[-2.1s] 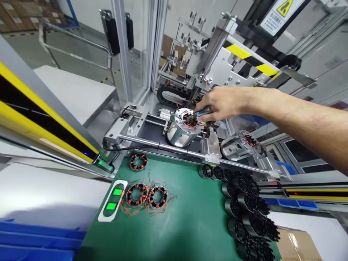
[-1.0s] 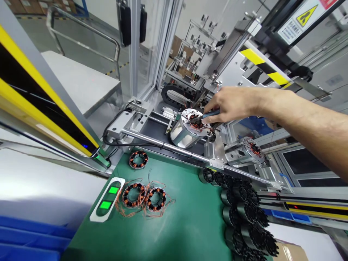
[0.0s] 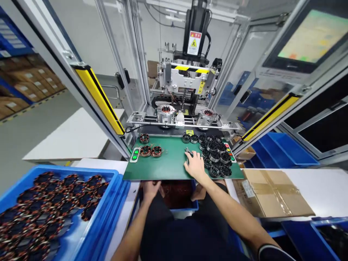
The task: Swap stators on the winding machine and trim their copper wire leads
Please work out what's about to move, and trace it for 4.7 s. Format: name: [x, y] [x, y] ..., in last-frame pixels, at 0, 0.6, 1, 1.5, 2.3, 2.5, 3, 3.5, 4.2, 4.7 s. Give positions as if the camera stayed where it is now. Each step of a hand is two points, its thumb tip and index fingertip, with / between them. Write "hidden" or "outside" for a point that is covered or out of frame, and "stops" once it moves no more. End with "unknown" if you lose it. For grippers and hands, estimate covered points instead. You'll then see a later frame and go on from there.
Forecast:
copper-wound stator: [166, 109] [166, 109] [167, 109] [165, 105] [143, 166] [143, 164] [144, 161] stops
copper-wound stator: [208, 113] [208, 113] [206, 114] [204, 115] [190, 128] [165, 163] [162, 162] [158, 160] stops
bare black and steel stator: [186, 138] [186, 138] [186, 138] [186, 138] [186, 138] [186, 138] [186, 138] [182, 141] [183, 156] [186, 158]
bare black and steel stator: [194, 139] [194, 139] [194, 139] [194, 139] [194, 139] [194, 139] [194, 139] [196, 141] [211, 145] [209, 151]
left hand: [168, 183]/[165, 180] [176, 129]/[173, 123] [174, 116]/[164, 112] [174, 108]/[164, 103] [150, 171]/[143, 175] [149, 167]/[143, 168] [174, 152]/[173, 146] [186, 143]/[184, 143] [188, 157]/[185, 159] [190, 161]/[184, 165]
right hand: [186, 162]/[186, 153] [214, 121]/[213, 113] [207, 125]/[208, 121] [201, 119]/[204, 119] [192, 134]/[190, 134] [168, 170]/[168, 168] [192, 141]/[194, 140] [196, 145]/[197, 142] [217, 149]/[207, 138] [217, 162]/[205, 143]

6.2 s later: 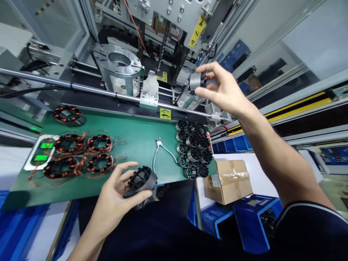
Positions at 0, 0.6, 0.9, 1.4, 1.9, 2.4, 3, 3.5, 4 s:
bare black and steel stator: [141, 181] [136, 178] [136, 183] [136, 194] [130, 222] [132, 212] [110, 210] [126, 210] [137, 226]
bare black and steel stator: [197, 83] [205, 83] [204, 82] [204, 81] [196, 94] [198, 89] stops
left hand: [152, 188]/[137, 166] [129, 173]/[137, 173] [130, 176]/[139, 176] [124, 194]/[141, 181] [111, 211]/[145, 191] [127, 185]/[141, 175] [140, 212]/[115, 183] [150, 209]/[115, 202] [155, 225]/[123, 218]
right hand: [194, 93]/[196, 74] [200, 95]/[198, 79] [201, 94]/[196, 80] [200, 94]/[197, 80] [191, 108]/[193, 82] [141, 208]/[119, 192] [146, 223]/[112, 185] [154, 226]/[125, 175] [161, 249]/[133, 191]

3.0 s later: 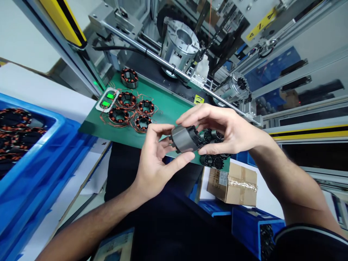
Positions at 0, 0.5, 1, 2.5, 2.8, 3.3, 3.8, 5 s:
bare black and steel stator: [184, 138] [188, 146] [195, 158] [192, 24] [189, 25] [184, 35] stops
left hand: [195, 153]/[175, 130] [190, 161]/[179, 140] [195, 171]/[188, 150] [174, 142]/[181, 136] [174, 142]/[181, 136] [176, 141]/[181, 136] stops
right hand: [205, 158]/[183, 126] [211, 162]/[182, 127] [207, 183]/[191, 138] [185, 43]/[184, 20] [184, 42]/[184, 22] outside outside [248, 45]/[235, 58]

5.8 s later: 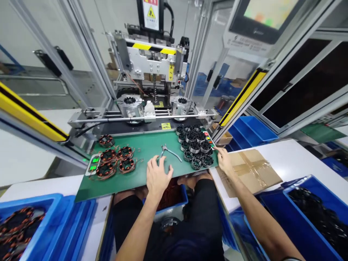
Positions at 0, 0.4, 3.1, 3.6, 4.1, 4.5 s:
copper-wound stator: [127, 166] [127, 166] [171, 224] [170, 224] [172, 222] [177, 230]
left hand: [168, 164]/[165, 157] [158, 217]/[160, 211] unknown
right hand: [219, 153]/[213, 149] [216, 155]/[213, 149] [183, 232]/[184, 225] [186, 249]/[191, 246] [183, 254]/[185, 250] [196, 220]/[195, 226]

